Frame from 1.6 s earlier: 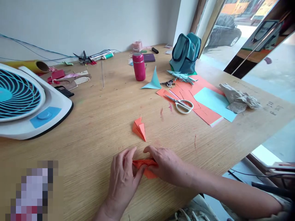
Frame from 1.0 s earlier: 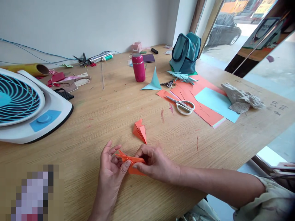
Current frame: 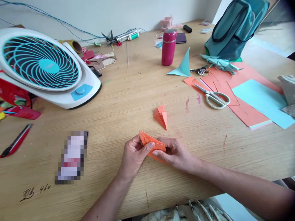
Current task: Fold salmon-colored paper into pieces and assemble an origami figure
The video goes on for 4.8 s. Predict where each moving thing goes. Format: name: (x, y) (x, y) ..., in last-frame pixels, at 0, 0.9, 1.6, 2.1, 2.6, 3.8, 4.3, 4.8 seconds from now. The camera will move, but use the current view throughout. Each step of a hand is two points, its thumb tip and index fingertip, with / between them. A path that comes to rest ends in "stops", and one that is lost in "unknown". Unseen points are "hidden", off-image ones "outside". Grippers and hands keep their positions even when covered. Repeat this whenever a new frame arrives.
left hand: (157, 144)/(153, 145) (157, 143)/(154, 145) (156, 144)/(153, 149) (155, 144)/(153, 149) (154, 142)/(151, 149) (148, 142)/(156, 140) (154, 142)/(151, 142) (151, 144)/(156, 145)
right hand: (152, 153)/(161, 157) (151, 152)/(160, 157) (151, 154)/(163, 158) (150, 155)/(164, 158) (152, 155)/(160, 159) (154, 148)/(153, 147) (157, 142)/(160, 143) (161, 139)/(161, 140)

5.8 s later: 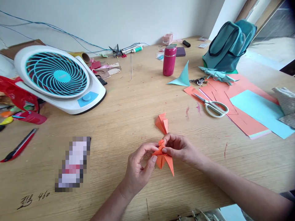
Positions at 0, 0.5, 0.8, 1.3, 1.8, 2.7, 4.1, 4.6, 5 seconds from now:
salmon folded origami piece: (163, 155) (160, 162) (160, 164) (162, 165) (162, 167) (161, 168) (162, 166) stops
left hand: (155, 155)/(159, 151) (158, 151)/(158, 152) (157, 151)/(158, 152) (155, 152)/(156, 154) (155, 154)/(157, 156) (153, 157)/(158, 161) (157, 153)/(159, 156) stops
right hand: (162, 150)/(164, 148) (156, 154)/(160, 155) (158, 152)/(159, 152) (158, 152)/(160, 154) (158, 153)/(160, 154) (157, 155)/(159, 156) (161, 154)/(161, 155) (160, 151)/(164, 156) (158, 153)/(164, 157)

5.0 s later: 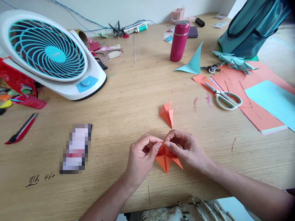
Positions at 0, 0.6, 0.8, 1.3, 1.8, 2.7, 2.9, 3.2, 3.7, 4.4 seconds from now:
salmon folded origami piece: (166, 156) (166, 157) (166, 158) (166, 159) (165, 160) (162, 157) (162, 159) (164, 156) (176, 161) (158, 145)
left hand: (161, 142)/(164, 145) (162, 144)/(162, 148) (161, 143)/(162, 148) (159, 144)/(159, 150) (160, 143)/(159, 148) (157, 139)/(161, 145) (159, 142)/(157, 150) (155, 137)/(162, 136) (166, 152)/(163, 151) (151, 135)/(151, 136)
right hand: (163, 143)/(168, 148) (164, 143)/(168, 149) (164, 142)/(168, 149) (164, 142)/(167, 149) (162, 146)/(163, 150) (160, 147)/(162, 153) (159, 148)/(161, 154) (162, 147)/(166, 152) (166, 141)/(161, 145) (159, 149)/(152, 156)

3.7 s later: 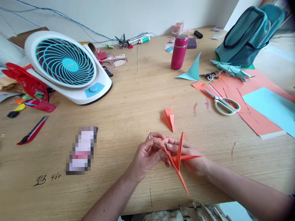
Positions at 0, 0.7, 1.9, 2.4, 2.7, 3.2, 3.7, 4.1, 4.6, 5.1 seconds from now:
salmon folded origami piece: (177, 162) (159, 147) (161, 141) (151, 136) (152, 139) (160, 152) (167, 145) (171, 149) (170, 147) (167, 145)
left hand: (167, 153)/(165, 153) (153, 138)/(153, 138) (163, 144)/(164, 147) (151, 135)/(153, 135) (151, 137)/(155, 137) (156, 141)/(164, 145) (164, 153)/(169, 152) (166, 152)/(166, 154) (167, 151)/(168, 152) (169, 166)/(172, 150)
right hand: (167, 143)/(163, 147) (161, 151)/(153, 158) (160, 151)/(158, 164) unknown

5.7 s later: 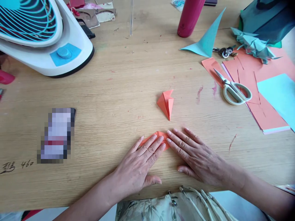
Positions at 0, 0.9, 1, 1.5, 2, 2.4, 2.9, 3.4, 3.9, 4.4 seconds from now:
salmon folded origami piece: (159, 139) (161, 160) (162, 163) (158, 183) (164, 161) (160, 156) (158, 154) (157, 154) stops
left hand: (165, 185)/(165, 145) (168, 205)/(167, 170) (166, 198)/(167, 173) (159, 200)/(164, 195) (162, 179)/(167, 171) (159, 171)/(162, 167) (157, 170)/(160, 167) (157, 171)/(158, 168) (153, 171)/(156, 166) (154, 174)/(155, 168)
right hand: (175, 171)/(167, 141) (177, 197)/(170, 165) (180, 190)/(169, 169) (173, 200)/(165, 191) (183, 178)/(170, 168) (177, 168)/(168, 163) (174, 170)/(165, 165) (167, 168)/(162, 166) (165, 169)/(160, 165) (158, 168)/(161, 168)

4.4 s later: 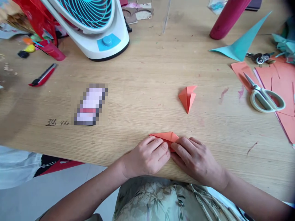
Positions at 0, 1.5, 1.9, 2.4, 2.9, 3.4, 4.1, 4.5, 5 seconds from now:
salmon folded origami piece: (170, 139) (170, 140) (171, 139) (174, 140) stops
left hand: (167, 154)/(168, 151) (162, 146)/(165, 148) (167, 147)/(170, 148) (170, 146)/(171, 149) (172, 145)/(172, 147) (172, 145)/(173, 147) (171, 143)/(171, 147) stops
right hand: (172, 151)/(173, 153) (175, 149)/(175, 153) (174, 148)/(175, 151) (183, 150)/(180, 151) (192, 151)/(190, 150) (186, 148)/(185, 149) (189, 147)/(187, 150) (193, 150)/(191, 150) (187, 147)/(186, 152)

